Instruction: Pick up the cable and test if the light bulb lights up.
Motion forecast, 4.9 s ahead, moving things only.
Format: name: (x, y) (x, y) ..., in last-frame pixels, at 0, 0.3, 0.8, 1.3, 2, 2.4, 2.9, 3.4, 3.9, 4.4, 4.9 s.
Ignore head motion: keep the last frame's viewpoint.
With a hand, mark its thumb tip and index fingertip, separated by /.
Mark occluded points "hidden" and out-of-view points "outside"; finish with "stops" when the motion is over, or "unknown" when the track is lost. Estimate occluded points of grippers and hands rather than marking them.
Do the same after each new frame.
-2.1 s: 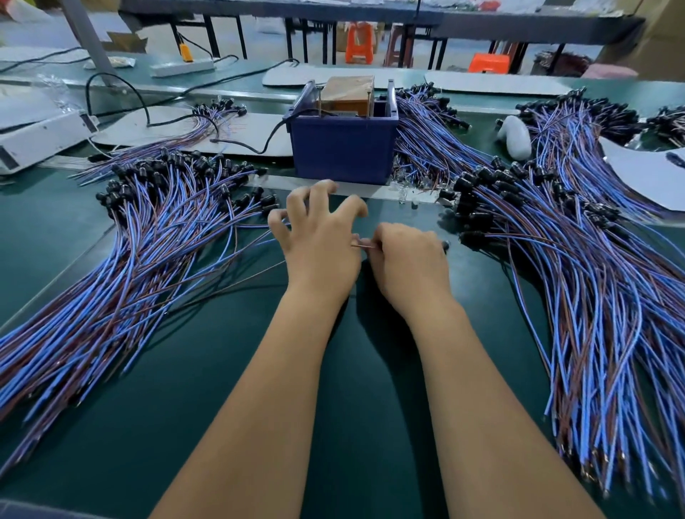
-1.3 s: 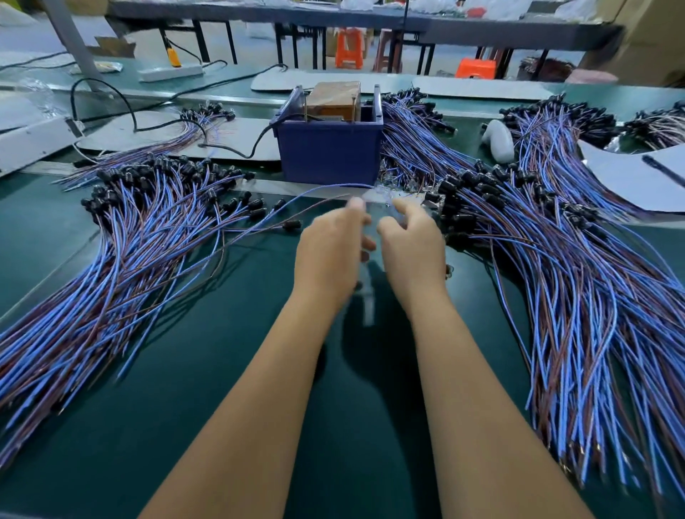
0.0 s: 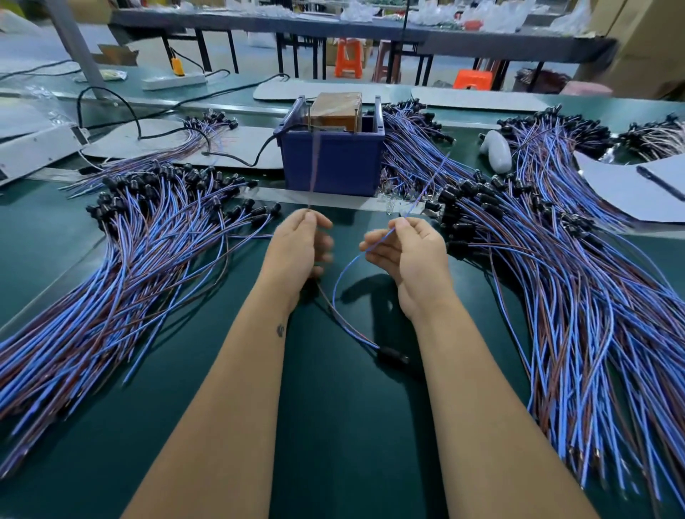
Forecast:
blue and brown cable with bulb: (359, 257) (370, 278) (373, 272) (372, 264) (368, 258) (367, 255) (369, 252) (352, 266) (330, 234) (391, 237) (563, 283)
left hand: (310, 220)/(329, 230) (295, 229)/(306, 226) (298, 211)/(318, 213) (300, 212)/(319, 215) (291, 211)/(309, 211) (278, 210)/(296, 208) (271, 212)/(287, 207) (323, 211)/(337, 211) (297, 198)/(305, 202) (377, 245)/(376, 250) (528, 313)/(557, 305)
right hand: (397, 223)/(390, 225) (388, 230)/(374, 223) (400, 210)/(385, 196) (398, 205)/(388, 191) (389, 205)/(383, 187) (384, 205)/(380, 187) (384, 205)/(379, 185) (361, 204)/(355, 185) (329, 238)/(323, 207) (424, 207)/(403, 221) (554, 223)/(557, 236)

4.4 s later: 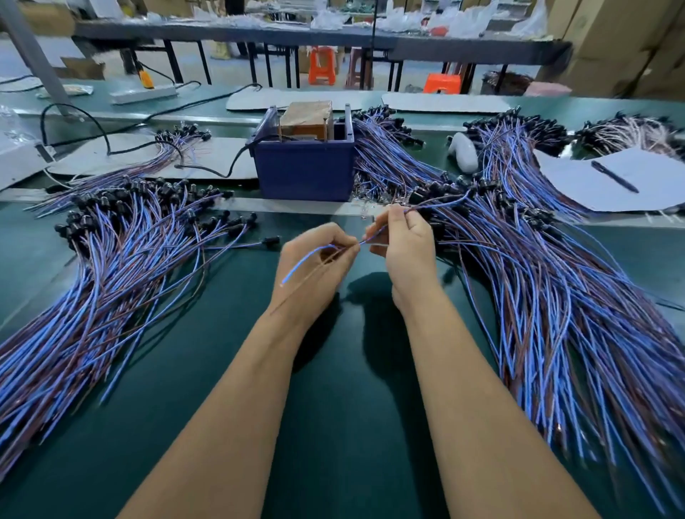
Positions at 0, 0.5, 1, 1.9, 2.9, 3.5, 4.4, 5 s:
blue and brown cable with bulb: (366, 240) (529, 274) hidden hidden hidden hidden hidden hidden
blue and brown cable with bulb: (227, 247) (227, 247) (221, 257) (269, 252) (286, 250) (320, 232) (293, 295) (288, 287)
left hand: (353, 248)/(352, 253) (496, 304)/(521, 294) (270, 253)/(276, 250) (213, 247)/(200, 230) (241, 251)/(256, 243) (309, 227)/(326, 223) (273, 228)/(288, 226) (261, 227)/(273, 222)
right hand: (395, 209)/(376, 223) (516, 218)/(521, 230) (320, 252)/(313, 228) (319, 241)/(325, 238) (330, 256)/(337, 262) (323, 239)/(322, 246) (354, 230)/(347, 234) (346, 233)/(334, 225)

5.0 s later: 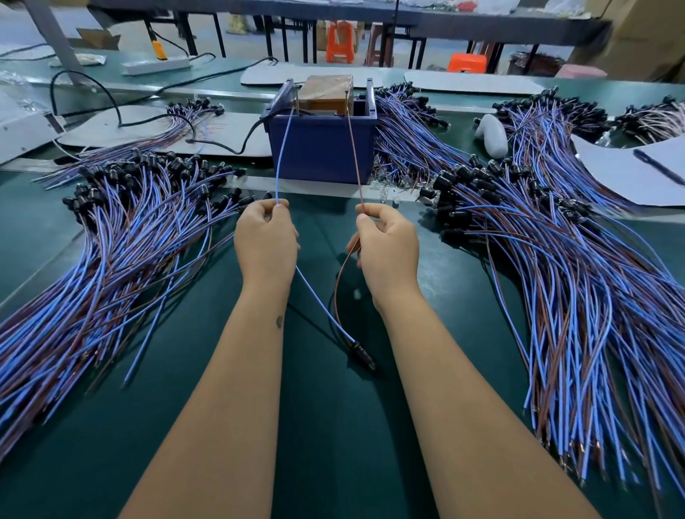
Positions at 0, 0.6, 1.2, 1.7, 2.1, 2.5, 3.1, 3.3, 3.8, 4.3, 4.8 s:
blue and brown cable with bulb: (300, 273) (298, 271) (294, 268) (294, 271) (293, 271) (291, 271) (311, 275) (310, 285) (304, 236) (401, 249) (583, 256)
left hand: (274, 208)/(286, 203) (274, 207)/(286, 201) (271, 201)/(282, 197) (273, 201)/(285, 196) (274, 200)/(284, 198) (270, 201)/(281, 197) (318, 201)/(332, 202) (334, 203)/(345, 210) (289, 194)/(289, 203) (407, 263)/(410, 259) (428, 280)/(444, 277)
right hand: (363, 218)/(352, 209) (361, 219)/(349, 209) (358, 217)/(346, 209) (358, 217)/(345, 209) (358, 218)/(345, 209) (354, 218)/(341, 208) (340, 213)/(342, 208) (331, 219)/(331, 219) (300, 243)/(305, 199) (428, 189)/(413, 202) (520, 192)/(542, 188)

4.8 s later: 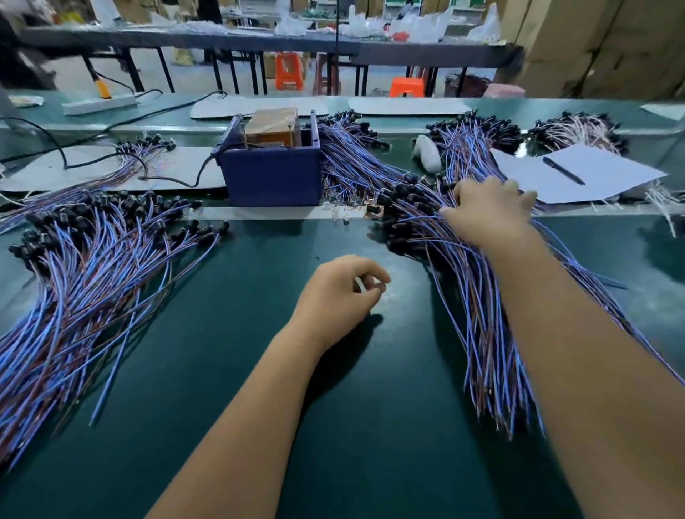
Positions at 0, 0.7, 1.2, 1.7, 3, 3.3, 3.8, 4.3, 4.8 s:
blue and brown cable with bulb: (171, 284) (172, 285) (215, 233) (285, 244) (291, 268) (308, 266) stops
left hand: (377, 287)/(390, 283) (236, 264)/(214, 248) (268, 224)/(285, 220) (309, 252)/(312, 277) (271, 233)/(291, 240) (240, 233)/(261, 233) (241, 235)/(260, 235) (238, 236)/(257, 234) (232, 238)/(248, 232)
right hand: (447, 203)/(465, 198) (295, 252)/(285, 254) (304, 244)/(289, 249) (304, 237)/(300, 229) (289, 249)/(286, 252) (313, 236)/(308, 227) (309, 239)/(298, 233) stops

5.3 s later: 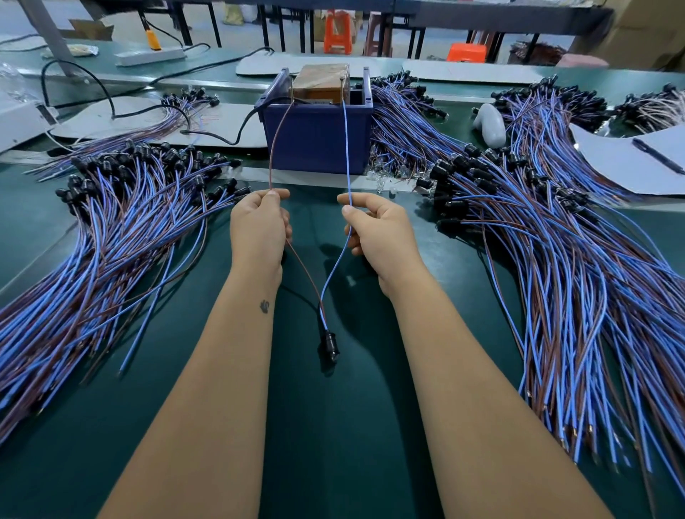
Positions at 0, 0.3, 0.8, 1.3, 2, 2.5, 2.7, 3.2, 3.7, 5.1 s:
blue and brown cable with bulb: (348, 238) (346, 240) (344, 244) (344, 244) (344, 244) (323, 220) (318, 214) (397, 219) (587, 241) hidden
left hand: (270, 199)/(288, 195) (270, 199)/(289, 195) (271, 198)/(290, 196) (259, 198)/(276, 192) (277, 197)/(295, 194) (319, 193)/(333, 197) (292, 175)/(296, 180) (396, 236)/(394, 230) (402, 247)/(403, 247) (283, 178)/(290, 175)
right hand: (348, 209)/(337, 198) (344, 210)/(333, 199) (342, 212)/(329, 203) (340, 214)/(328, 205) (341, 214)/(329, 204) (321, 217)/(307, 211) (321, 220)/(314, 189) (422, 176)/(404, 187) (542, 175)/(542, 184) (348, 211)/(328, 216)

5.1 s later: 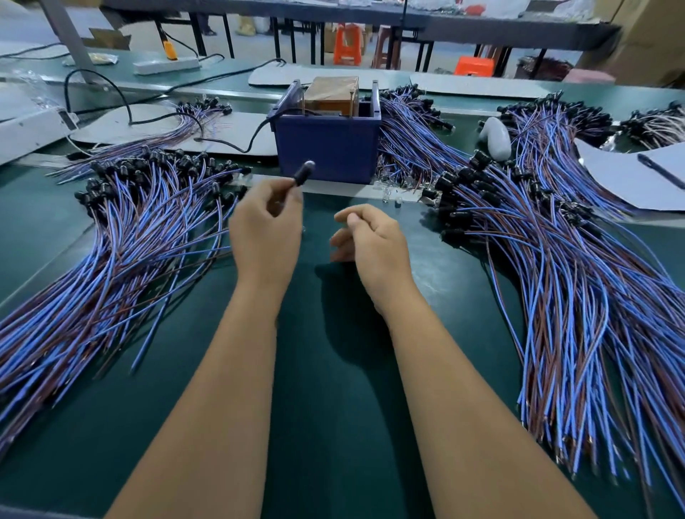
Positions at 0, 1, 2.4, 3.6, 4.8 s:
blue and brown cable with bulb: (230, 228) (352, 227) (368, 242) stops
left hand: (293, 187)/(300, 184) (320, 205)/(338, 206) (301, 202)/(317, 197) (303, 197)/(318, 190) (280, 200)/(293, 193)
right hand: (355, 220)/(336, 224) (347, 224)/(345, 219) (375, 218)/(370, 209) stops

